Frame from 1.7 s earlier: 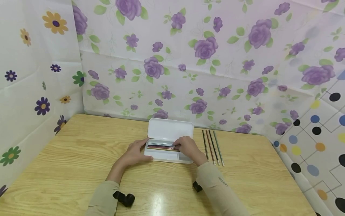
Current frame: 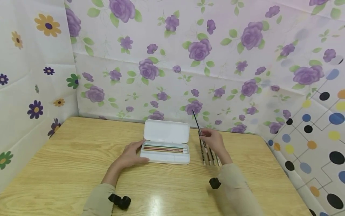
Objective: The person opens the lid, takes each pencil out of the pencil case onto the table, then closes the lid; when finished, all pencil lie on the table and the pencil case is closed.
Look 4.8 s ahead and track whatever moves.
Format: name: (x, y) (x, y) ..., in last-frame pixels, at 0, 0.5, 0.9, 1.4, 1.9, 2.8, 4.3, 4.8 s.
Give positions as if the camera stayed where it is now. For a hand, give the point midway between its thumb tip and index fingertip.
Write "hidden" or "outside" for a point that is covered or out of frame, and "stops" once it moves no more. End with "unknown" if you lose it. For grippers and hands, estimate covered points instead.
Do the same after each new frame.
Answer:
dark blue pencil: (199, 129) (210, 135) (216, 141) (218, 146) stops
right hand: (198, 134) (208, 138) (214, 143) (215, 148) (215, 148) (201, 139) (169, 148) (169, 148)

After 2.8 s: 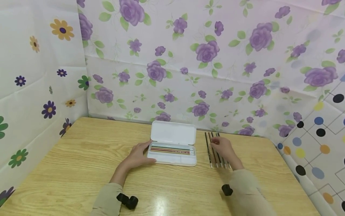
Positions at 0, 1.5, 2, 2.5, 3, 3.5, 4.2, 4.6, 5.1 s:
tan pencil: (170, 149) (170, 149) (169, 149) (171, 147) (174, 136) (189, 134) (214, 143) (226, 147) (230, 150)
right hand: (208, 140) (176, 149) (176, 150) (177, 148) (176, 142) (187, 139) (209, 138) (220, 142) (227, 151)

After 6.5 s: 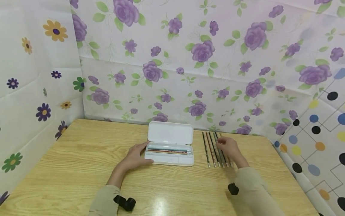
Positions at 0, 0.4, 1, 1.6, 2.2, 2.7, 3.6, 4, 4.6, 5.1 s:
light blue pencil: (168, 149) (168, 149) (168, 149) (166, 149) (167, 149) (169, 147) (203, 131) (217, 137) (231, 146) (231, 151)
right hand: (214, 141) (194, 143) (175, 148) (173, 150) (172, 150) (173, 149) (201, 135) (211, 136) (226, 146) (228, 149)

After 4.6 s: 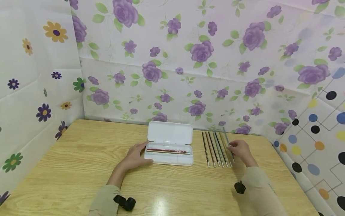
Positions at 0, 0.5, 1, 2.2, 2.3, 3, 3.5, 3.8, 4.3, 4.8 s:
light blue pencil: (229, 145) (230, 150) (227, 149) (220, 148) stops
red pencil: (167, 151) (167, 151) (167, 151) (167, 151) (167, 151) (167, 151) (167, 151) (165, 150) (167, 149) (169, 140)
right hand: (226, 145) (227, 149) (226, 149) (204, 140) (199, 140) (175, 148) (170, 149) (169, 150) (170, 149) (172, 142)

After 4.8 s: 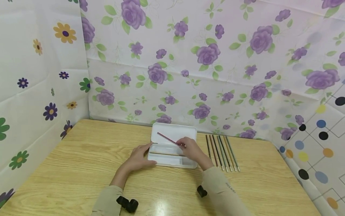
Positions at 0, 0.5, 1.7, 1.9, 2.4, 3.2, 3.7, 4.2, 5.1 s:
red pencil: (173, 142) (182, 138) (223, 138) (229, 144) (238, 152) stops
right hand: (176, 145) (181, 140) (219, 138) (226, 142) (234, 151) (233, 152) (232, 146) (199, 144) (174, 152)

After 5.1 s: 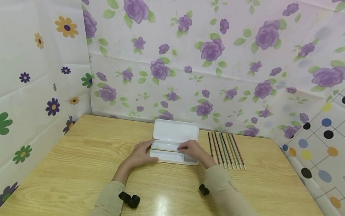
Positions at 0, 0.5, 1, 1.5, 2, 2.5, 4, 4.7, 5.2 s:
yellow pencil: (171, 151) (171, 151) (172, 150) (172, 143) (178, 135) (191, 133) (247, 151) (243, 151) (243, 151)
right hand: (176, 149) (176, 150) (176, 150) (177, 146) (181, 139) (194, 137) (244, 149) (240, 150) (239, 150)

